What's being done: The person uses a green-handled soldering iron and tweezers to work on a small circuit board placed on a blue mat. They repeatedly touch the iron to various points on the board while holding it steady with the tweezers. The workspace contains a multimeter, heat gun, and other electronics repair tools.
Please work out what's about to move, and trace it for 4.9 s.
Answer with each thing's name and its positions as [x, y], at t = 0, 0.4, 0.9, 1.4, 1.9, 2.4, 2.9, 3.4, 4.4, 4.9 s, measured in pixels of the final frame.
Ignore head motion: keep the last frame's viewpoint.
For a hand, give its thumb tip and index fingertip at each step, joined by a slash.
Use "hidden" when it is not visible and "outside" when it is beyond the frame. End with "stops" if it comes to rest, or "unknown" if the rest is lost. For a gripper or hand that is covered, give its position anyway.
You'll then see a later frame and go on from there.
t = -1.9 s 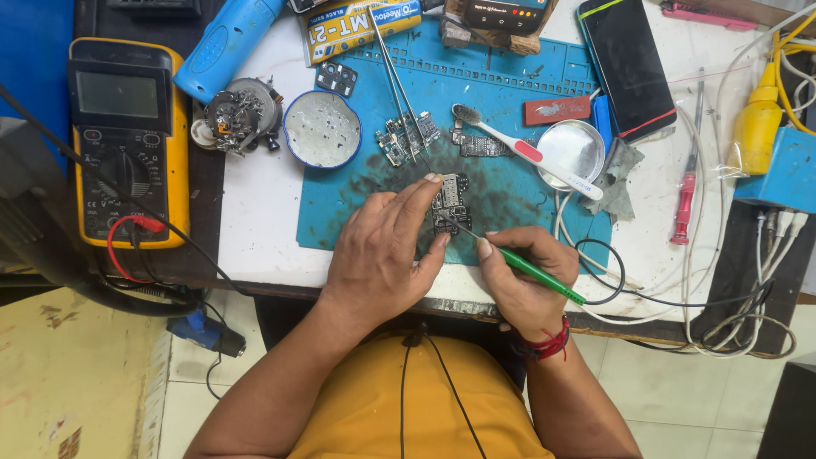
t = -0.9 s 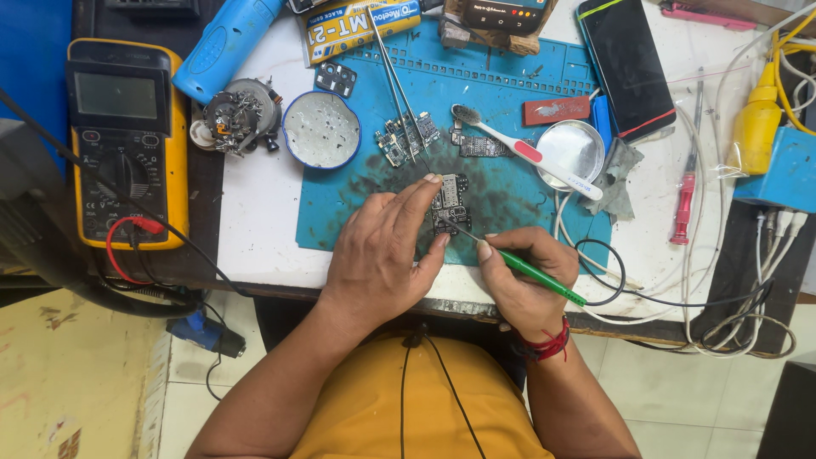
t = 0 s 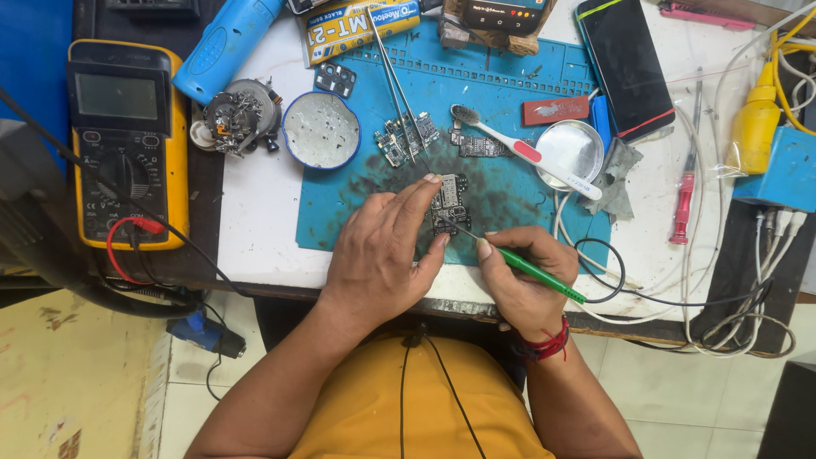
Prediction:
green-handled soldering iron: [525, 266] [525, 268] [524, 267] [524, 264] [541, 263] [537, 274] [539, 276] [513, 276] stops
left hand: [442, 240]/[433, 176] [442, 240]/[432, 176] [442, 240]/[432, 176] [441, 239]/[432, 176] [448, 241]/[433, 175] [442, 245]/[434, 176] [445, 241]/[436, 163] [424, 238]/[422, 208] [418, 237]/[421, 217] [418, 237]/[421, 216]
right hand: [486, 244]/[494, 239] [484, 243]/[492, 238] [483, 243]/[492, 238] [485, 243]/[493, 238] [506, 239]/[515, 234] [503, 249]/[513, 242] [509, 252]/[519, 246] [479, 251]/[489, 248] [475, 250]/[484, 246] [474, 249]/[483, 244]

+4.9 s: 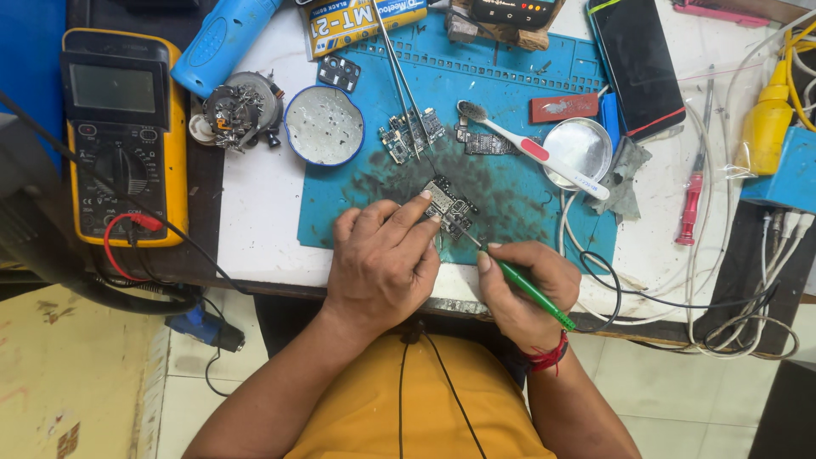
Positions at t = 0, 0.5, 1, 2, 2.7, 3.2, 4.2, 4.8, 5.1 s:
green-handled soldering iron: [520, 282] [517, 283] [519, 279] [519, 274] [520, 269] [517, 266] [550, 260] [510, 258] [508, 254]
small black circuit board with metal shield: [450, 207] [450, 203] [448, 203] [449, 200] [448, 199] [446, 196] [451, 203] [434, 189] [431, 185]
left hand: [429, 242]/[433, 220] [428, 239]/[433, 217] [428, 238]/[432, 216] [428, 235]/[433, 213] [428, 234]/[432, 211] [426, 231]/[430, 209] [432, 222]/[445, 168] [426, 216]/[420, 192] [424, 214]/[420, 192]
right hand: [486, 255]/[495, 250] [485, 254]/[494, 249] [487, 252]/[497, 248] [487, 249]/[495, 243] [487, 246]/[497, 241] [485, 242]/[495, 237] [524, 238]/[536, 228] [479, 234]/[489, 226] [476, 230]/[485, 223]

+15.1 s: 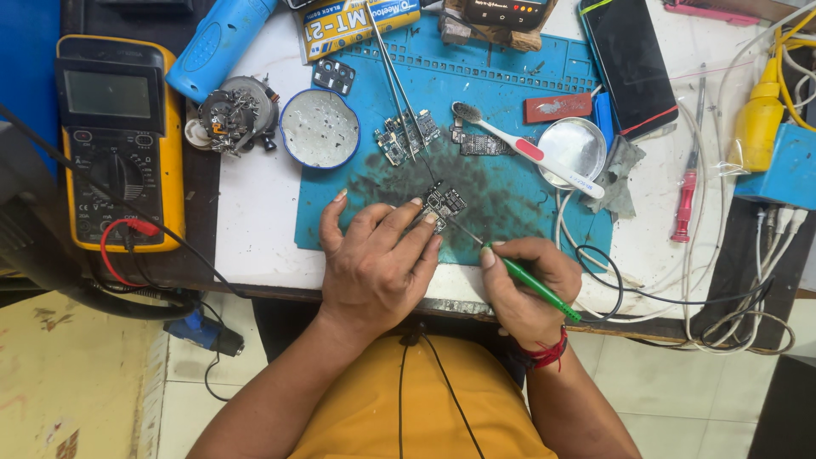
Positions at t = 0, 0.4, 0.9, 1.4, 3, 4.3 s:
green-handled soldering iron: [522, 274] [521, 272] [517, 272] [514, 272] outside hidden
small black circuit board with metal shield: [440, 208] [440, 207] [440, 208] [439, 210] [444, 228] [431, 226]
left hand: [436, 239]/[429, 218] [437, 237]/[430, 216] [435, 238]/[428, 217] [435, 239]/[428, 218] [435, 259]/[434, 238] [425, 257]/[419, 218]
right hand: [491, 251]/[501, 247] [489, 250]/[498, 245] [486, 251]/[494, 244] [485, 250]/[494, 243] outside unknown

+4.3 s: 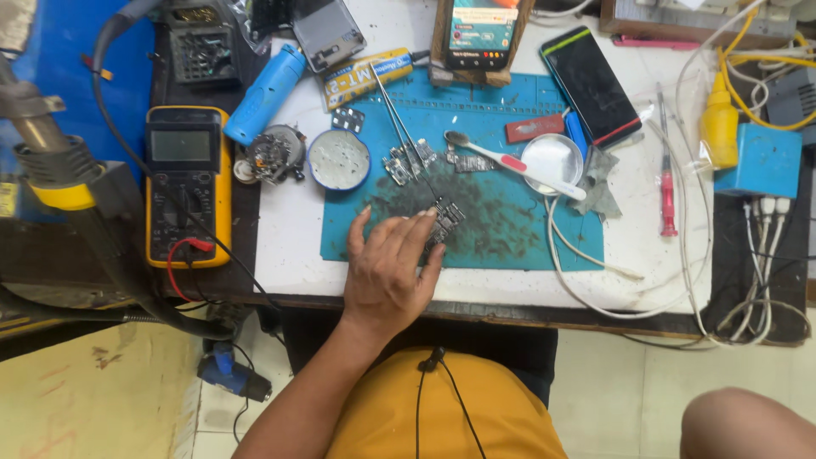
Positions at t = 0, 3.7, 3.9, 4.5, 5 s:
small black circuit board with metal shield: [444, 219] [446, 202] stops
left hand: [440, 250]/[432, 212] [434, 233]/[435, 196] stops

